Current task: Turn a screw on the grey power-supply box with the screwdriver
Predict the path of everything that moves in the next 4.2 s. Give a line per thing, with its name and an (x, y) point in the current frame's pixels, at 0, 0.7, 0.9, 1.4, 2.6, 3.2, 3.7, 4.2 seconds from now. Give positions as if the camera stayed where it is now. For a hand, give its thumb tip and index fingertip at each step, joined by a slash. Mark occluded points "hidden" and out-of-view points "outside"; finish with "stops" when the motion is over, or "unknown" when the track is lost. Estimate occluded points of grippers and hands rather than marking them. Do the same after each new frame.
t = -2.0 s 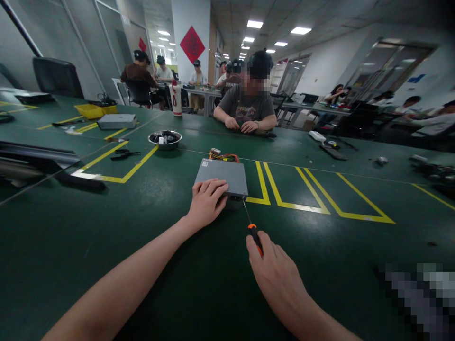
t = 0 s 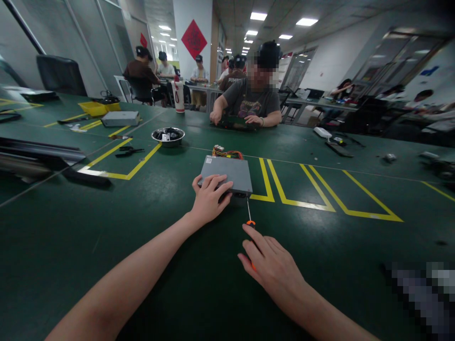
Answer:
orange and black screwdriver: (251, 225) (252, 226) (251, 226) (255, 225) (243, 222) (236, 227) stops
right hand: (246, 253)/(244, 248) (246, 257)/(244, 247) (257, 253)/(241, 240) (265, 247)/(253, 240) (249, 246)/(241, 238) (229, 259)/(228, 241) (227, 267)/(222, 246) (231, 268)/(221, 247)

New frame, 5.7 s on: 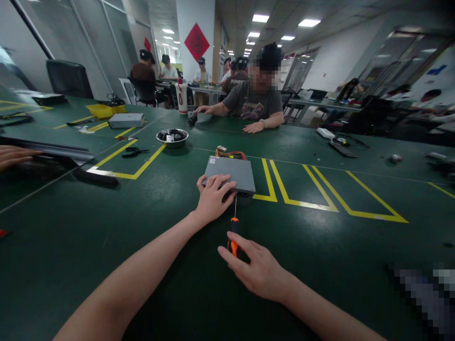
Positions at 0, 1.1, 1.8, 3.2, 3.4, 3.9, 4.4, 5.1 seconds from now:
orange and black screwdriver: (235, 224) (235, 225) (235, 225) (236, 225) (237, 225) (236, 226) (235, 226) (255, 231)
right hand: (234, 266)/(223, 250) (233, 266)/(226, 250) (232, 266)/(230, 254) (235, 264)/(231, 252) (235, 266)/(235, 250) (233, 267)/(230, 247) (232, 269)/(227, 244) (252, 266)/(246, 254)

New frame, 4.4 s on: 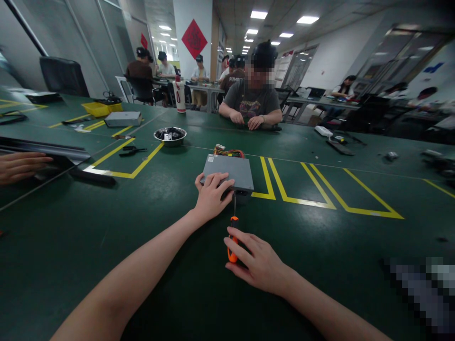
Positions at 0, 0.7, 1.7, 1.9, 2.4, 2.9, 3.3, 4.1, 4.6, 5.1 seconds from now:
orange and black screwdriver: (234, 224) (254, 229) (253, 225) stops
right hand: (231, 266)/(226, 242) (251, 263)/(245, 251) (251, 259)/(245, 249) (251, 259)/(245, 249) (250, 265)/(242, 245) (244, 267)/(237, 246) (242, 269)/(240, 248) (249, 265)/(246, 251) stops

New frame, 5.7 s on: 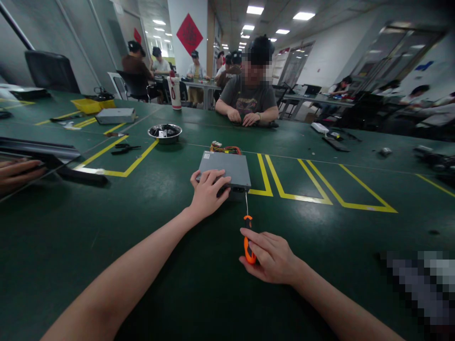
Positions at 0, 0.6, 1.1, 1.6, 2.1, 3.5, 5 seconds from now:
orange and black screwdriver: (248, 223) (251, 221) (253, 220) (241, 221) (241, 219) (230, 220) (232, 221)
right hand: (245, 260)/(248, 251) (244, 250)/(243, 243) (254, 240)/(245, 234) (242, 244)/(237, 237) (243, 241)/(236, 235) (226, 264)/(223, 247) (227, 263)/(226, 247)

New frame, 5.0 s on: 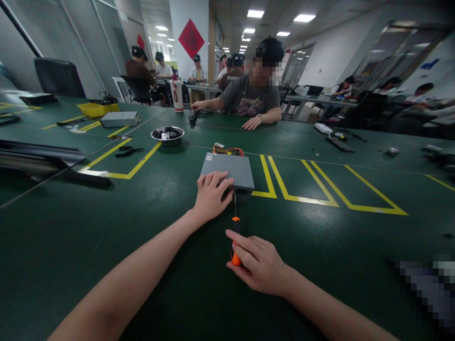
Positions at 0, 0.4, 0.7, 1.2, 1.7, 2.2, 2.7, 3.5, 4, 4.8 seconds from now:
right hand: (232, 268)/(230, 251) (230, 268)/(225, 248) (230, 269)/(223, 244) (229, 270)/(224, 245) (229, 269)/(225, 245) (232, 270)/(226, 246) (232, 271)/(228, 245) (231, 269)/(232, 253) (232, 269)/(230, 249) (241, 255)/(227, 240)

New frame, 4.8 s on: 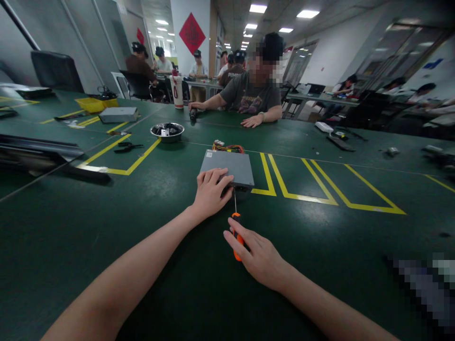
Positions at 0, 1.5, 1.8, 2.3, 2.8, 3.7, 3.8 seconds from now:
orange and black screwdriver: (236, 220) (260, 222) (260, 222) (254, 221) stops
right hand: (240, 251)/(226, 236) (259, 238)/(256, 238) (259, 239)/(255, 238) (245, 259)/(242, 235) (248, 250)/(246, 242) (252, 225)/(248, 224) (255, 221)/(249, 223)

